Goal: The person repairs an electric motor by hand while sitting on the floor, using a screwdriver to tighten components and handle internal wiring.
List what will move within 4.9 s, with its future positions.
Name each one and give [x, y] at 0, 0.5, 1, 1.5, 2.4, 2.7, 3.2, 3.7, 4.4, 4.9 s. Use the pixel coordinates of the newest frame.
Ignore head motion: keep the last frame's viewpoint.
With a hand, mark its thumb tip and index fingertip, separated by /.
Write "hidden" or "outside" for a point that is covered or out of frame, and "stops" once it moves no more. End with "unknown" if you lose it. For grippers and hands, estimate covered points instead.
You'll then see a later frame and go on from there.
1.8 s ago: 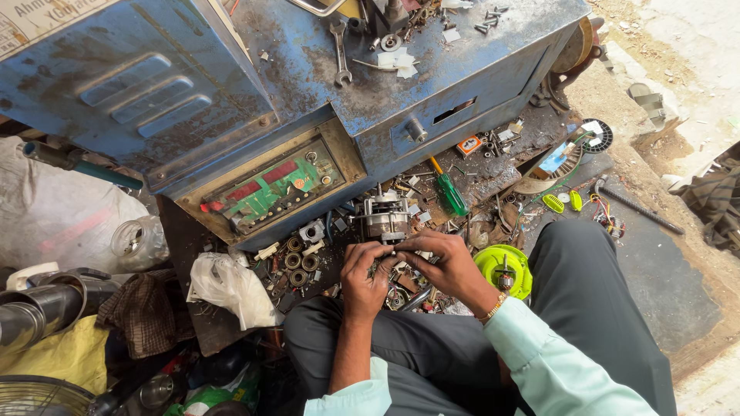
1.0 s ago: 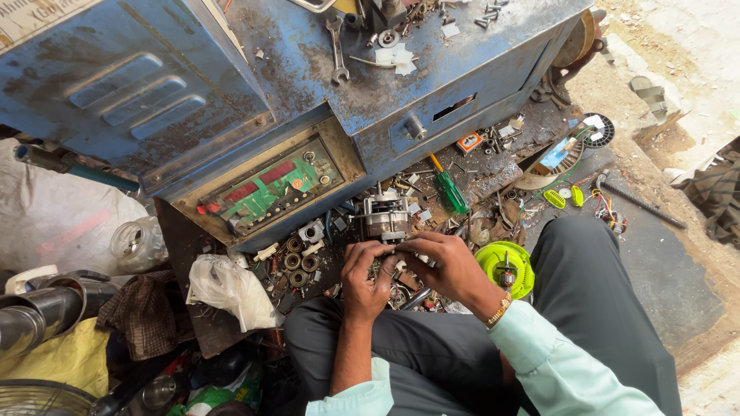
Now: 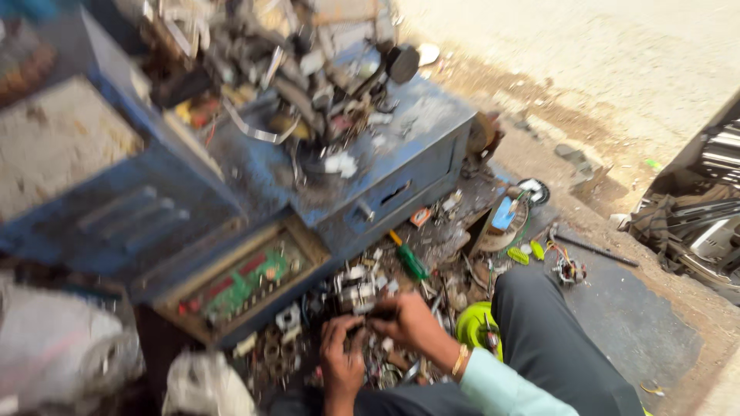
right hand: [373, 324]/[370, 316] [379, 327]/[376, 320] [381, 322]/[382, 313] [375, 331]/[370, 322] [382, 339]/[369, 329] [364, 326]/[360, 317] [367, 333]/[364, 321] [365, 338]/[353, 325] [364, 333]/[358, 322] [369, 336]/[358, 323]

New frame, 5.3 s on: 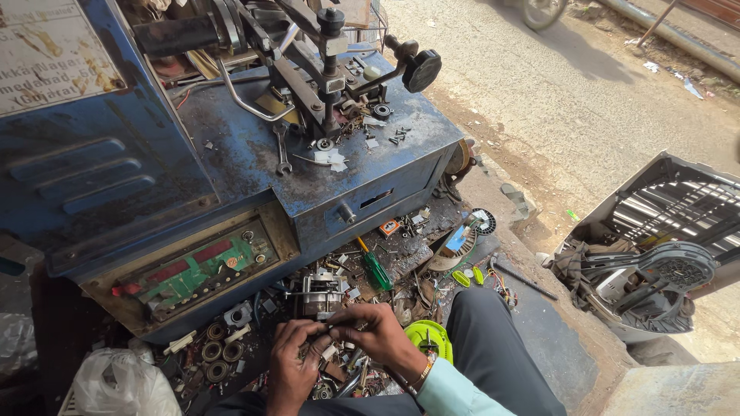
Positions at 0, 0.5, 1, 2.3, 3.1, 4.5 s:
silver electric motor with wires: [320, 297] [321, 299] [315, 306] [302, 319] [301, 320] [282, 344]
left hand: [329, 337]/[322, 328] [320, 343]/[315, 330] [329, 345]/[317, 331] [306, 361]/[305, 349] [301, 368]/[301, 355] [274, 393]/[272, 391]
right hand: [334, 334]/[330, 322] [331, 338]/[325, 323] [331, 339]/[325, 322] [395, 401]/[392, 324] [345, 354]/[335, 336] [368, 316]/[366, 309]

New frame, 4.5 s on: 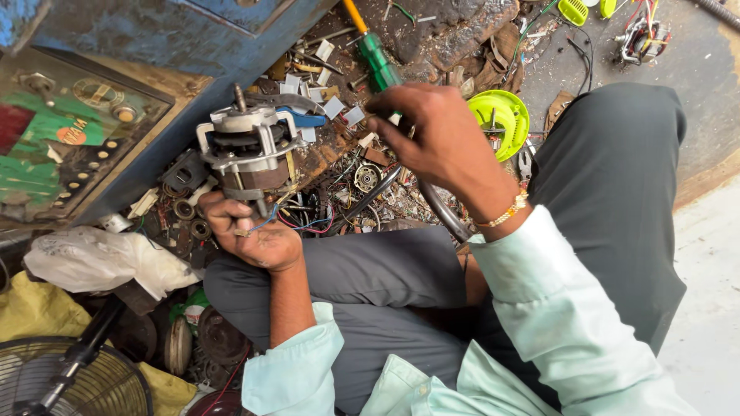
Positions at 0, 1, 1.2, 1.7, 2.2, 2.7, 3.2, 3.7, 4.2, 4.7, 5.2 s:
silver electric motor with wires: [251, 153] [274, 148] [283, 143] [285, 141] [276, 151] [283, 159] [296, 163] [288, 163] [279, 160] stops
left hand: [248, 220]/[250, 212] [259, 218]/[244, 199] [273, 218]/[258, 198] [285, 213]/[265, 195] [287, 219]/[284, 199] [296, 227]/[294, 208] [308, 229]/[301, 210] [293, 231]/[291, 214] [279, 227]/[283, 208] [278, 227]/[276, 206] [276, 225]/[272, 210]
right hand: [372, 125]/[371, 108] [334, 170]/[323, 132] [325, 181]/[327, 136] [313, 198]/[323, 132] [327, 204]/[316, 137] [334, 186]/[322, 146] [346, 166]/[343, 150] [344, 175]/[327, 147] [346, 174]/[325, 147] [351, 189]/[324, 150] [352, 198]/[326, 148]

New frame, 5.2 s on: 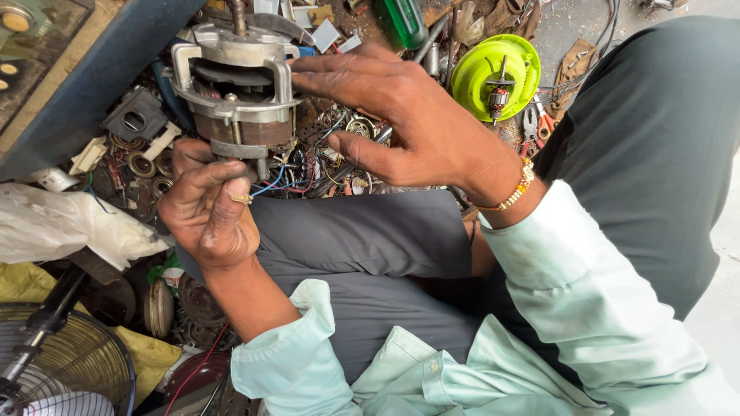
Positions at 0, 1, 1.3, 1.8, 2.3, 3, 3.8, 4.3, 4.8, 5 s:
silver electric motor with wires: [238, 92] [248, 82] [261, 84] [278, 86] [294, 90] [321, 73] [311, 44] [279, 84] [249, 59] [251, 51]
left hand: [244, 189]/[237, 169] [257, 179]/[254, 150] [281, 178]/[256, 151] [307, 164]/[248, 141] [328, 165]/[233, 100] [368, 150]/[238, 107] [279, 175]/[274, 131] [286, 177]/[250, 141] [273, 162]/[227, 138] [285, 153]/[239, 136]
right hand: [345, 149]/[305, 78] [309, 133]/[318, 41] [314, 139]/[323, 38] [338, 124]/[339, 74] [340, 138]/[349, 61] [358, 105]/[380, 18] [394, 83]/[362, 4] [339, 119]/outside [322, 82]/outside [323, 80]/outside

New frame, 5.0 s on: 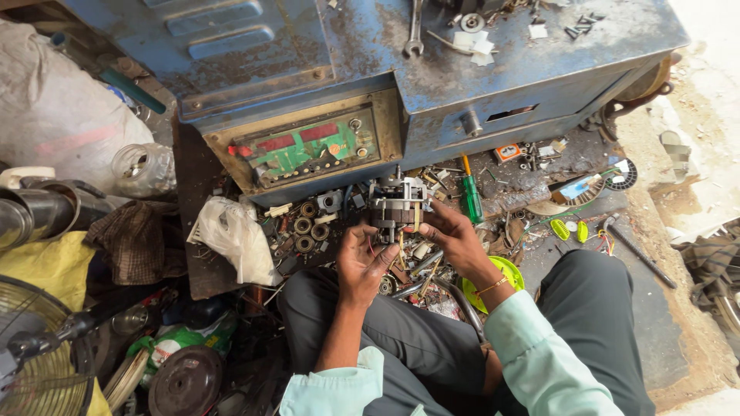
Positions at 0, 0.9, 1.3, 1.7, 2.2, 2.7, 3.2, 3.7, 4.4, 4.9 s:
left hand: [396, 248]/[378, 232] [395, 246]/[377, 228] [407, 251]/[386, 234] [415, 249]/[395, 237] [417, 244]/[398, 231] [415, 244]/[397, 230] [414, 241]/[398, 229] [414, 245]/[393, 229] [407, 250]/[397, 229] [401, 245]/[389, 230]
right hand: [420, 228]/[420, 197] [423, 228]/[429, 205] [404, 257]/[406, 242] [407, 257]/[413, 240] [408, 248]/[414, 235] [414, 240]/[419, 232] [412, 240]/[419, 232] [414, 245]/[412, 233] [405, 246]/[407, 227] [413, 247]/[415, 227]

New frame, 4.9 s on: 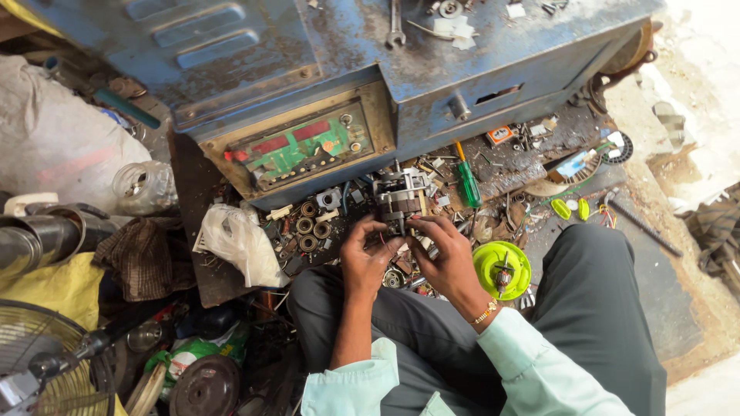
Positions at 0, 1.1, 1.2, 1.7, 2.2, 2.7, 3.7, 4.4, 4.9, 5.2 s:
left hand: [400, 240]/[386, 227] [384, 234]/[383, 223] [384, 235]/[381, 223] [383, 233]/[379, 221] [385, 236]/[376, 219] [388, 241]/[385, 221] [387, 237]/[381, 223] stops

